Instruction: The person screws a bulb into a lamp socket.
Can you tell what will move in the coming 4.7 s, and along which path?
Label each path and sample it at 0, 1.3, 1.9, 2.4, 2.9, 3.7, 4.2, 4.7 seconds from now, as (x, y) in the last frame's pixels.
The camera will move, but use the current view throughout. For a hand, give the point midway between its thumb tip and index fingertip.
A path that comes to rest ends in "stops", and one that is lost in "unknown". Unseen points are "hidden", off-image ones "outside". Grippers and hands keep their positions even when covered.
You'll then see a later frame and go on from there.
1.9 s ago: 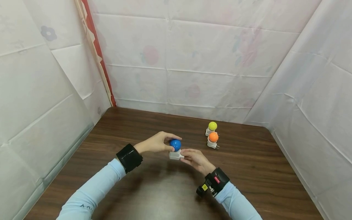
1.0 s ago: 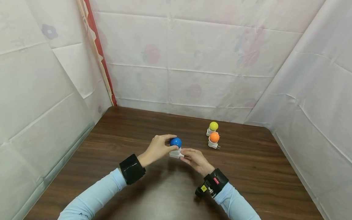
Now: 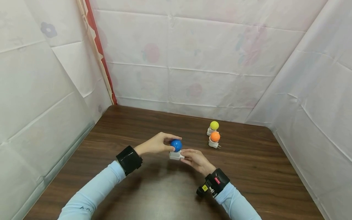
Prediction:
blue light bulb: (176, 145) (179, 141) stops
white plug-in lamp socket: (175, 155) (179, 151) stops
left hand: (174, 145) (176, 139) (177, 136) (178, 138) (177, 140) stops
right hand: (176, 153) (180, 149) stops

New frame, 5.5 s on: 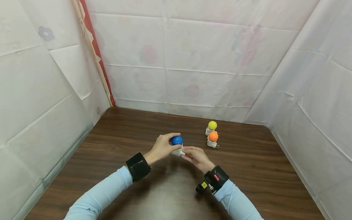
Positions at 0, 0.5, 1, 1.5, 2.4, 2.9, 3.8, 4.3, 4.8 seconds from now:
left hand: (177, 140) (176, 143) (175, 138) (175, 138) (175, 141) (174, 140) (173, 144) (173, 147) (170, 151)

